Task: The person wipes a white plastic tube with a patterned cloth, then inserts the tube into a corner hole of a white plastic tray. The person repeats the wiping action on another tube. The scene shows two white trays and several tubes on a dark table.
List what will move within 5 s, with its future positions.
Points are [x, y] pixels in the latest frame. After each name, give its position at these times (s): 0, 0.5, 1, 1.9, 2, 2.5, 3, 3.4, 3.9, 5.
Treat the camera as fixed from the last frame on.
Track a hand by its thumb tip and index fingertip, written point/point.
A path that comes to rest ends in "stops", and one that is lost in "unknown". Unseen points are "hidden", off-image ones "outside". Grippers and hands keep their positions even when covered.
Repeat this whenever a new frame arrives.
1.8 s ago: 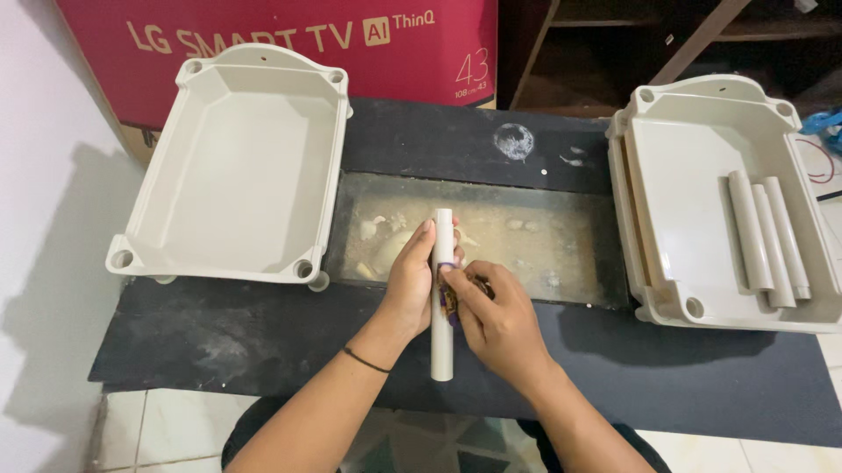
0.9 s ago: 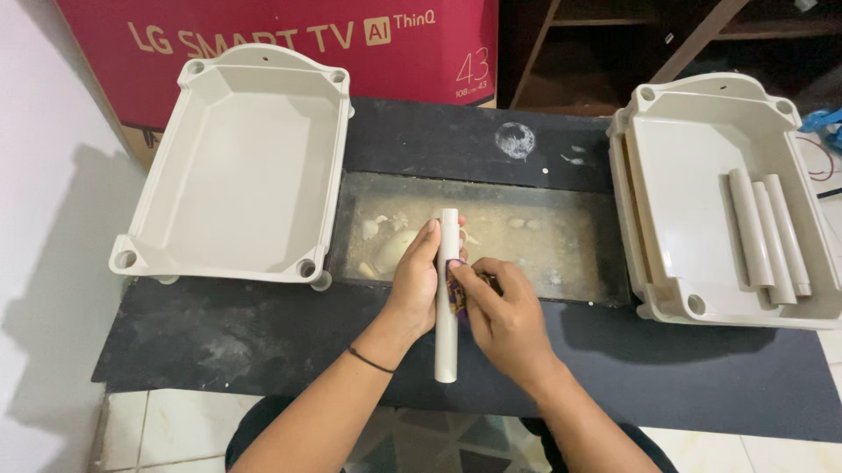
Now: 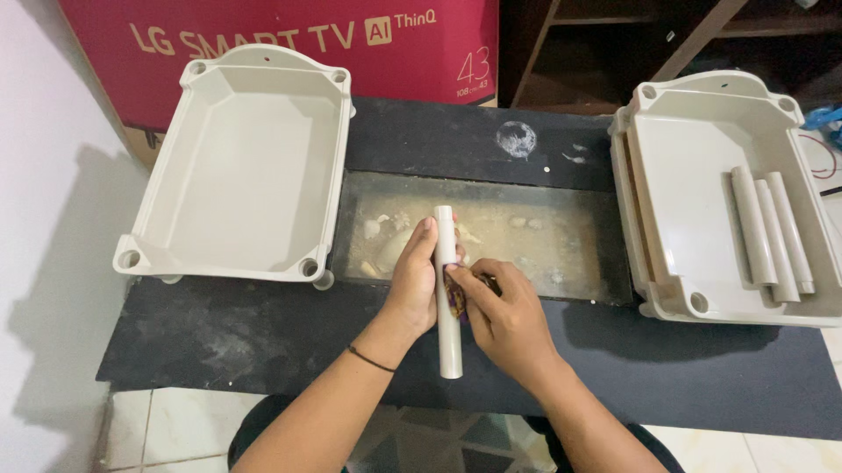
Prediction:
white plastic tube: [447, 292] [434, 280] [439, 264] [424, 258] [424, 257] [419, 252] [437, 254] [450, 246] [444, 244] [438, 254]
purple and gold patterned cloth: [464, 292] [453, 299] [457, 289] [449, 308] [443, 315] [439, 317] [442, 329] [458, 323] [448, 333] [465, 335]
left hand: [426, 218]/[457, 221] [419, 209]/[446, 209] [423, 201]/[452, 199] [404, 193]/[428, 191] [403, 192]/[428, 189] [402, 192]/[427, 188] [424, 190]/[449, 188] [436, 180]/[460, 176] [430, 175]/[453, 175] [410, 192]/[438, 192]
right hand: [470, 297]/[449, 267] [457, 311]/[435, 281] [460, 297]/[441, 271] [457, 316]/[433, 289] [451, 322]/[429, 294] [448, 328]/[423, 303] [451, 334]/[436, 314] [468, 323]/[454, 305] [460, 334]/[447, 313] [477, 333]/[457, 314]

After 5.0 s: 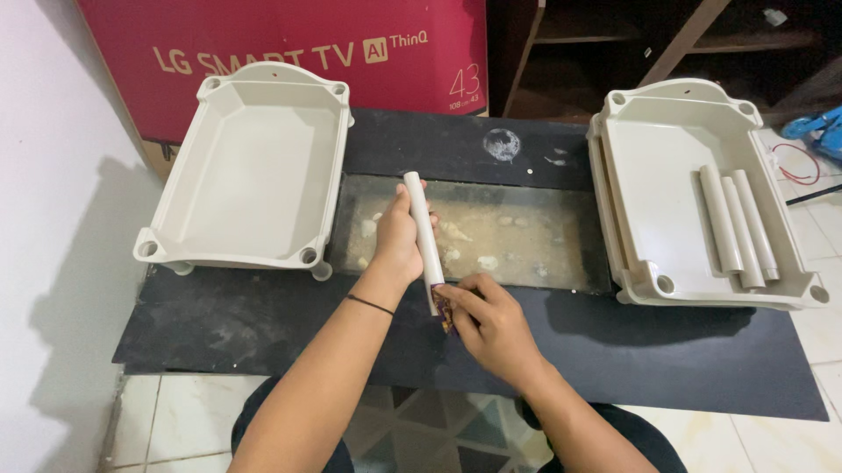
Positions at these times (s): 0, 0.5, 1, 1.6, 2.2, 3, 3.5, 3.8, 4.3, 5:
white plastic tube: [426, 243] [428, 245] [434, 274] [437, 312] [441, 305] [432, 302] [427, 297] [423, 292] [416, 288] [412, 279]
purple and gold patterned cloth: [446, 307] [443, 306] [480, 267] [454, 254] [450, 247] [440, 251] [431, 261] [427, 267] [413, 289] [410, 298]
left hand: [400, 187]/[426, 187] [404, 189]/[431, 187] [411, 208]/[441, 213] [427, 244]/[449, 249] [431, 239]/[452, 245] [424, 236]/[444, 245] [413, 232]/[433, 238] [408, 225]/[428, 236] [399, 222]/[419, 237] [392, 218]/[412, 226]
right hand: [457, 306]/[438, 288] [454, 304]/[440, 285] [491, 262]/[486, 240] [462, 261]/[454, 241] [446, 272]/[445, 239] [437, 274]/[441, 241] [432, 285]/[431, 252] [428, 289]/[425, 257] [417, 310]/[413, 276] [415, 320]/[407, 288]

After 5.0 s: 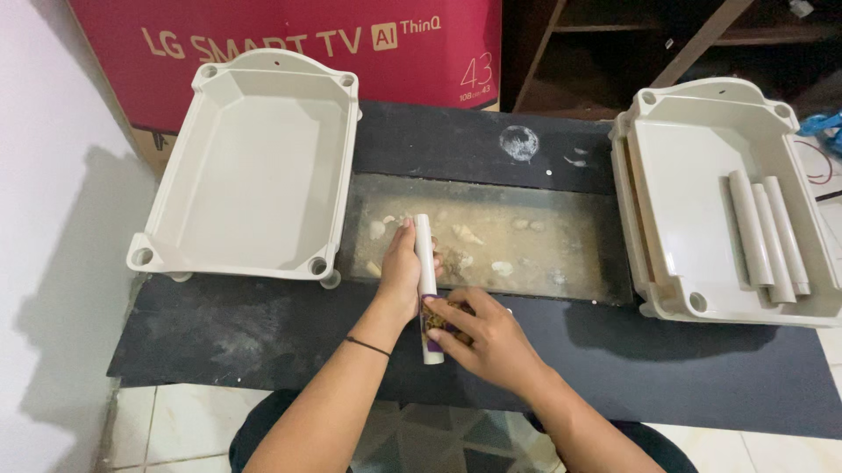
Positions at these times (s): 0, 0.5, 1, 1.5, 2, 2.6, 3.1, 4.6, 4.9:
white plastic tube: [428, 288] [427, 271] [424, 271] [431, 279] [419, 285] [444, 293] [453, 281] [375, 240] [289, 247]
purple and gold patterned cloth: [439, 323] [435, 334] [450, 314] [465, 289] [497, 284] stops
white plastic tray: [254, 171] [254, 171] [254, 171] [254, 171] [254, 171] [254, 171] [250, 165] [301, 177] [301, 177]
left hand: [407, 222]/[428, 231] [409, 202]/[432, 214] [402, 201]/[430, 210] [398, 212]/[422, 221] [369, 225]/[396, 228] [369, 252]/[362, 259] [287, 260]/[301, 249] [254, 255]/[250, 248] [205, 228]/[212, 212]
right hand: [435, 337]/[427, 303] [427, 352]/[420, 318] [443, 330]/[439, 296] [465, 311]/[452, 283] [459, 334]/[430, 305] [451, 311]/[456, 279] [460, 292]/[464, 269] [395, 233]/[394, 223] [288, 243]/[310, 233]

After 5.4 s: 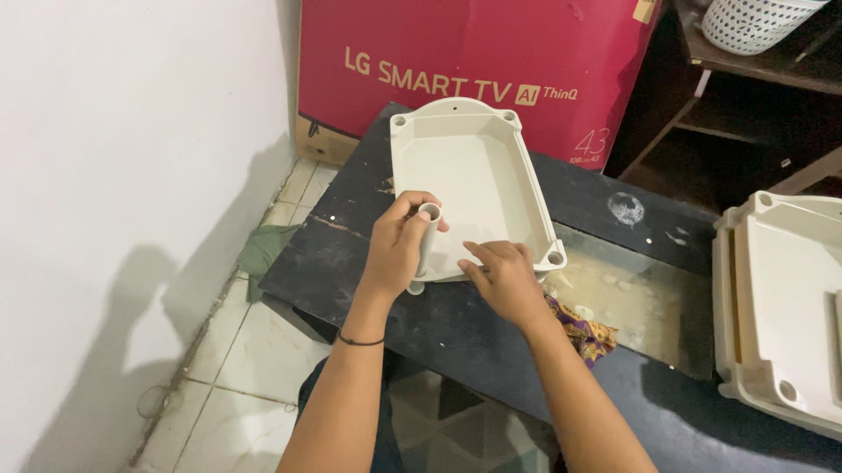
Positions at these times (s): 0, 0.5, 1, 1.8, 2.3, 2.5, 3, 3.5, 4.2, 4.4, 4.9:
white plastic tube: [425, 240] [418, 233] [416, 237] [414, 232] [417, 235] [403, 224] [337, 191] [312, 178] [316, 179] [416, 200] [416, 200]
white plastic tray: [468, 192] [465, 191] [467, 195] [469, 189] [467, 191] [463, 186] [432, 178] [419, 173] [420, 177] [483, 190] [483, 190]
left hand: [427, 213]/[442, 207] [408, 214]/[427, 225] [406, 194]/[423, 233] [420, 202]/[430, 232] [434, 204]/[428, 232] [425, 212]/[411, 206] [374, 228]/[345, 217] [351, 218]/[330, 203] [343, 216]/[314, 209] [344, 218]/[302, 216] [473, 228]/[465, 213]
right hand: [462, 264]/[465, 245] [496, 256]/[503, 268] [501, 254]/[503, 267] [491, 273]/[501, 263] [497, 274]/[505, 270] [488, 272]/[495, 267] [416, 252]/[424, 253] [438, 264]/[439, 242] [444, 274]/[450, 243] [508, 265]/[512, 244] [557, 253]/[557, 243]

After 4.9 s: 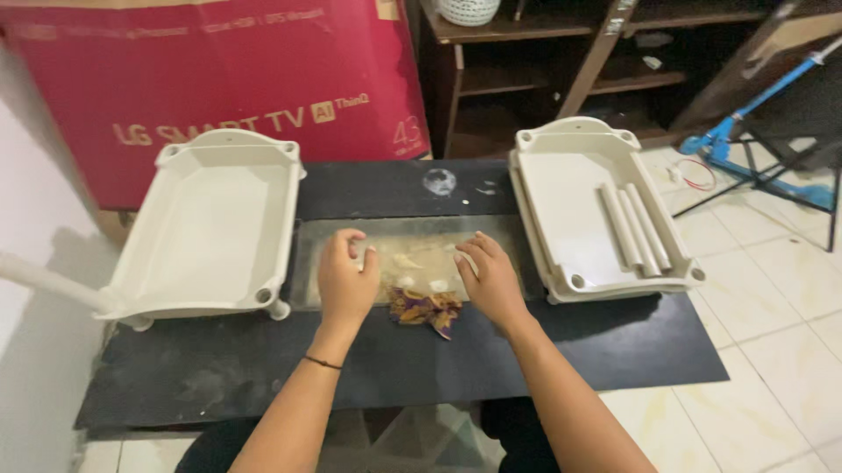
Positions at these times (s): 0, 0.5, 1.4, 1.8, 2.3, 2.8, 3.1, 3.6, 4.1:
purple and gold patterned cloth: [425, 309] [425, 309] [425, 309] [425, 309] [551, 303] [603, 275] [626, 273] [641, 271] [625, 281]
white plastic tube: [621, 225] [621, 225] [476, 201] [475, 191] [471, 260] [498, 301] [508, 319] [522, 338] [525, 346]
left hand: [369, 250]/[359, 237] [486, 240]/[486, 232] [488, 220]/[476, 219] [489, 198]/[465, 182] [473, 269]/[464, 248] [498, 304]/[498, 275] [512, 298]/[516, 298] [530, 325]/[526, 281] [527, 321]/[530, 283]
right hand: [459, 258]/[459, 249] [534, 216]/[538, 209] [489, 250]/[506, 247] [501, 250]/[503, 230] [491, 334]/[489, 303] [553, 304]/[554, 278] [558, 299]/[557, 273] [566, 316]/[563, 285] [556, 327]/[550, 292]

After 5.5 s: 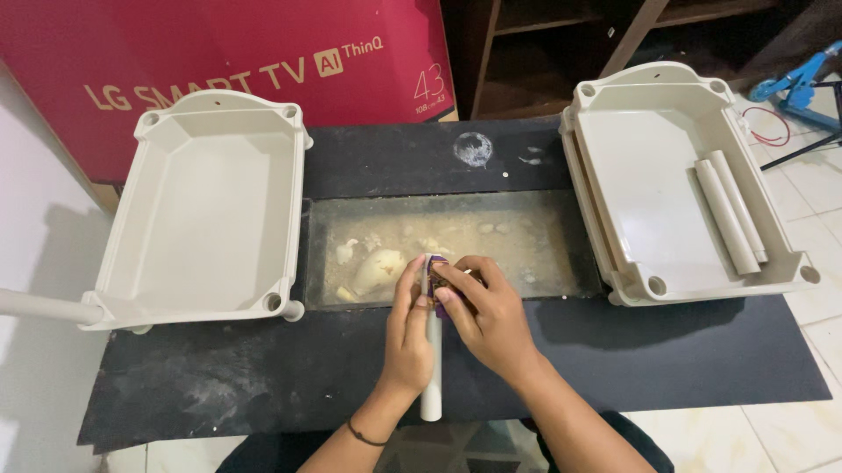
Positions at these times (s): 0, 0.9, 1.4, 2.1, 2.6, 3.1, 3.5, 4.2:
purple and gold patterned cloth: [446, 282] [443, 288] [445, 277] [426, 256] [433, 263] [441, 264] [441, 270] [446, 271]
white plastic tube: [432, 338] [433, 336] [438, 334] [429, 305] [430, 310] [437, 316] stops
left hand: [420, 300]/[424, 259] [421, 297]/[423, 254] [422, 294]/[424, 250] [417, 266]/[419, 226] [419, 270]/[423, 233] [427, 276]/[431, 238] stops
right hand: [441, 292]/[439, 263] [455, 292]/[441, 267] [461, 285]/[445, 257] [447, 255]/[441, 234] [443, 271]/[440, 244] [451, 270]/[447, 242] [447, 279]/[441, 253] [450, 277]/[445, 251]

